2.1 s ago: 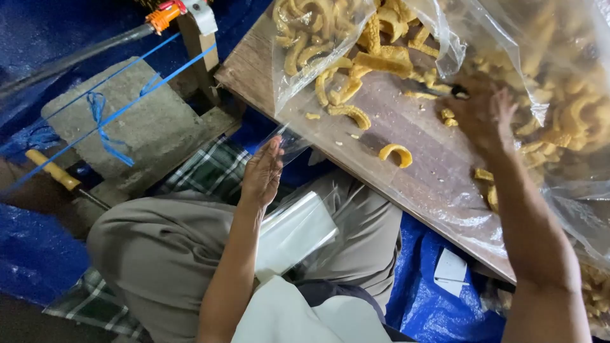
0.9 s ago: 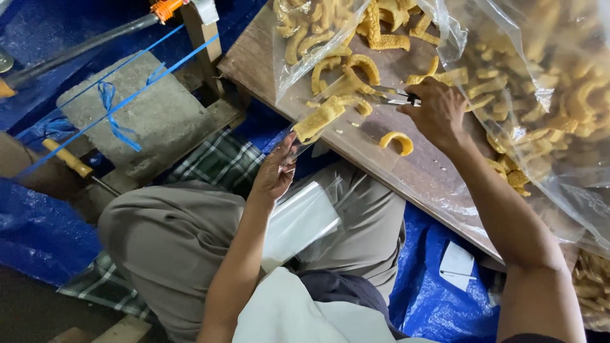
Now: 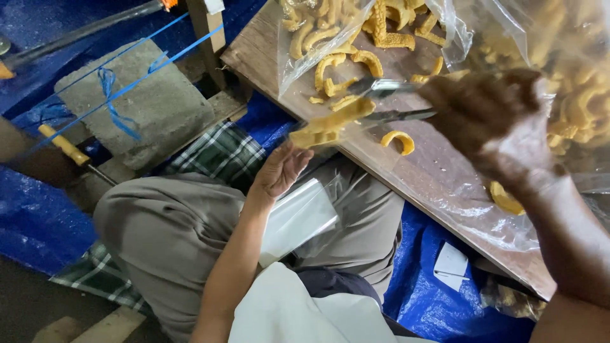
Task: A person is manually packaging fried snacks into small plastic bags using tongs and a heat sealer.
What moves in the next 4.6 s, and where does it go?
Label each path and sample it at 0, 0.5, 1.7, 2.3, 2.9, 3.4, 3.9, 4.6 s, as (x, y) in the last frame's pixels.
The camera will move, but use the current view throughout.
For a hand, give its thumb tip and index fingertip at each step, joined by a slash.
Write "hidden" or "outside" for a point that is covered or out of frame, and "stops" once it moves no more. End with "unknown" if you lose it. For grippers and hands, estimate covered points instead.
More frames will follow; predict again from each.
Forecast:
metal tongs: (398, 101) (400, 78) (407, 125) (440, 129) (428, 134) stops
small clear plastic bag: (319, 131) (305, 115) (326, 139) (329, 133) (338, 156) (343, 161) (341, 198) (346, 158)
flat fried snack piece: (315, 136) (296, 129) (313, 152) (311, 153) (313, 170) (325, 173) hidden hidden
curved fried snack piece: (357, 97) (357, 97) (368, 132) (348, 122) (349, 156) hidden hidden hidden
left hand: (290, 145)/(304, 138) (276, 130)/(286, 122) (292, 144)/(312, 139) (286, 142)/(308, 127) (293, 145)/(316, 140) (310, 154)/(326, 150) (275, 151)/(324, 175) (351, 176)/(349, 137)
right hand: (428, 93)/(415, 71) (404, 93)/(412, 78) (426, 123)/(429, 109) (437, 149)/(450, 132) (375, 148)/(377, 140) (390, 158)/(395, 158) (394, 199)/(392, 192) (469, 150)/(467, 149)

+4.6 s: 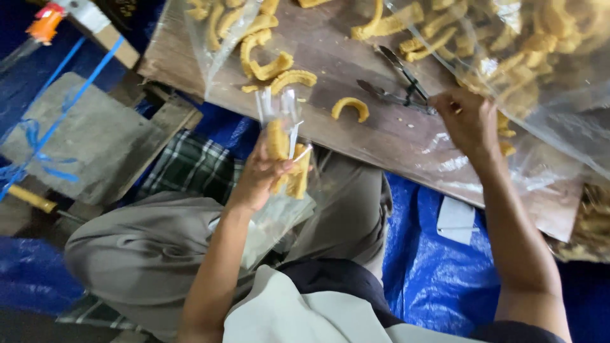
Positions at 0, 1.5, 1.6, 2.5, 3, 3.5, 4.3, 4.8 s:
small clear plastic bag: (284, 148) (29, 140) (14, 147) outside outside outside hidden hidden
left hand: (290, 168)/(286, 124) outside outside outside outside outside (270, 214)/(268, 197) (271, 201)/(259, 173)
right hand: (437, 98)/(435, 98) (37, 91)/(23, 70) (20, 105)/(3, 72) outside outside outside (143, 106)/(146, 117) (288, 195)/(286, 188)

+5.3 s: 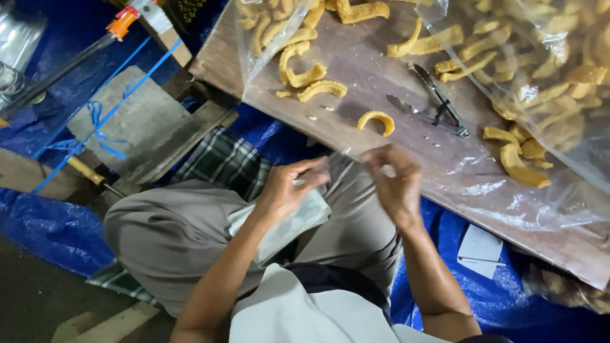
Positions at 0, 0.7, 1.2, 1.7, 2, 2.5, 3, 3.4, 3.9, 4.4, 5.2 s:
metal tongs: (436, 105) (432, 90) (337, 60) (377, 33) (381, 23) (420, 77) (425, 77) (406, 39) (330, 41) (352, 52) (382, 69)
small clear plastic bag: (341, 170) (288, 141) (274, 140) (284, 126) (311, 106) (331, 99) (340, 117) (287, 110) (245, 114) (268, 114) (302, 106)
curved fried snack piece: (322, 89) (322, 89) (315, 83) (343, 54) (337, 44) (328, 105) (336, 126) (284, 132) (248, 129) (268, 128) hidden
curled fried snack piece: (306, 75) (306, 75) (306, 75) (323, 27) outside (358, 60) (357, 99) (293, 96) (248, 103) (272, 103) hidden
thin curved fried snack piece: (289, 55) (289, 55) (289, 55) (289, 55) (289, 55) (289, 55) (289, 55) (289, 55) (289, 55) (308, 61) (299, 81)
left hand: (327, 180)/(327, 164) (256, 162)/(256, 158) (241, 175)/(247, 165) (264, 152)/(271, 140) (292, 139)/(301, 125) (309, 133)/(313, 128) (314, 140)/(319, 122) (263, 139)/(274, 118) (225, 140)/(236, 117) (248, 135)/(258, 120) (286, 139)/(285, 107)
right hand: (362, 161)/(362, 157) (419, 116)/(452, 86) (348, 64)/(331, 39) (382, 33)/(378, 11) (378, 47)/(389, 6) (437, 93)/(435, 62) (441, 90)/(440, 62) (412, 55)/(418, 16) (343, 48)/(339, 27) (365, 64)/(362, 43) (390, 79)/(392, 59)

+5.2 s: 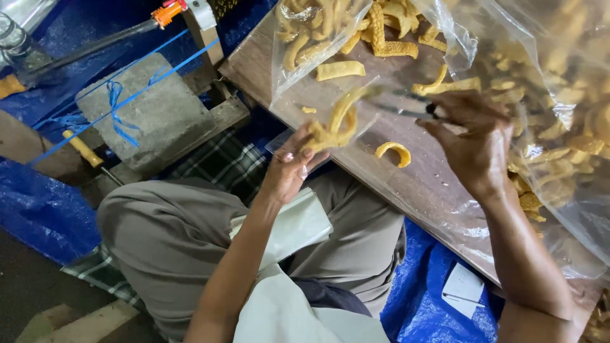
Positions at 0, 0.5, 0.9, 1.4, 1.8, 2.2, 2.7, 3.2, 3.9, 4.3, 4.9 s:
metal tongs: (412, 105) (383, 167) (452, 176) (524, 186) (474, 117) (435, 140) (428, 118) (421, 135) stops
small clear plastic bag: (329, 126) (347, 187) (338, 167) (358, 181) (358, 159) (350, 143) (341, 140) (320, 151) (193, 138) (134, 120) (113, 102)
thin curved fried snack piece: (345, 105) (353, 176) (341, 155) (365, 172) (367, 152) hidden hidden hidden hidden hidden hidden
left hand: (310, 155)/(311, 124) (346, 217)/(355, 197) (342, 203)/(347, 158) (359, 212)/(365, 177) (366, 187)/(361, 162) (350, 166)/(341, 134) (347, 181)/(336, 137) (333, 180)/(312, 119) (138, 105)/(154, 101) (101, 106)/(89, 85) (54, 80)/(47, 105)
right hand: (423, 116)/(429, 99) (411, 180)/(405, 153) (547, 177)/(534, 164) (551, 186)/(550, 185) (485, 138)/(505, 115) (445, 159)/(450, 129) (424, 143)/(442, 123) (333, 126)/(335, 123) (215, 81)/(217, 86) (151, 97)/(147, 69) (115, 56)/(126, 61)

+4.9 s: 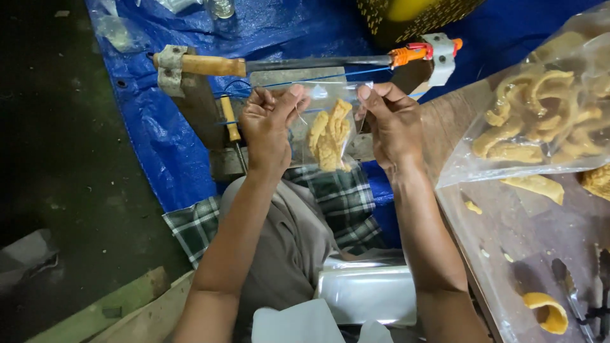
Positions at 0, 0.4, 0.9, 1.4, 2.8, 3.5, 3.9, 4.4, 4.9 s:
metal tongs: (586, 297) (586, 297) (586, 297) (586, 297) (586, 297) (586, 297) (603, 277) outside outside
small clear plastic bag: (330, 128) (318, 112) (316, 108) (383, 187) hidden hidden hidden hidden hidden
small clear plastic bag: hidden hidden hidden hidden (478, 327) (498, 304) (440, 233) (433, 214) (429, 203)
left hand: (296, 87)/(274, 105) (284, 73)/(262, 92) (280, 79)/(261, 93) (330, 149)/(327, 157) (453, 324)/(454, 313) (464, 288)/(460, 274) (413, 242)/(414, 229) (404, 228)/(409, 223) (407, 214)/(411, 207)
right hand: (361, 88)/(364, 95) (352, 72)/(353, 77) (352, 72)/(348, 71) (405, 138)/(394, 147) outside/(503, 342) outside (599, 312)/outside outside outside

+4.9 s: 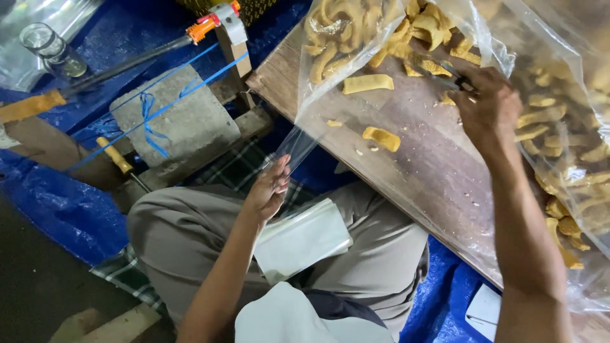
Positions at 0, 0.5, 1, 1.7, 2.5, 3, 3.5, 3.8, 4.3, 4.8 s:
metal tongs: (443, 74) (407, 130) (410, 88) (445, 94) (368, 152) (485, 93) (455, 73) (462, 87) (379, 152) (388, 169)
small clear plastic bag: (295, 148) (335, 153) (293, 152) (326, 145) (318, 171) (308, 166) (334, 155) (327, 153) (334, 167) (346, 201)
ridged fried snack piece: (405, 55) (351, 147) (290, 150) (323, 142) (307, 152) (296, 159) (312, 154) (314, 150) hidden hidden
flat fried snack piece: (368, 83) (368, 83) (368, 83) (380, 113) (328, 166) (312, 168) (324, 163) (320, 162) (322, 177) hidden
ridged fried snack piece: (437, 67) (437, 67) (437, 67) (437, 67) (437, 67) (437, 67) (424, 71) (419, 93) (335, 176) (361, 200)
left hand: (279, 164)/(288, 158) (311, 167)/(322, 160) (268, 172)/(276, 169) (297, 162)/(310, 157) (293, 181)/(312, 163) (289, 169)/(301, 157) (302, 162)/(314, 156) (295, 158)/(315, 153) (302, 165)/(323, 169) (312, 225)/(334, 197)
right hand: (458, 87)/(459, 70) (451, 136)/(444, 116) (428, 95)/(418, 73) (484, 90)/(477, 85) (411, 156)/(389, 147) (513, 111)/(511, 85) (482, 66)/(477, 62) (496, 85)/(493, 76) (414, 161)/(400, 150) (470, 153)/(421, 165)

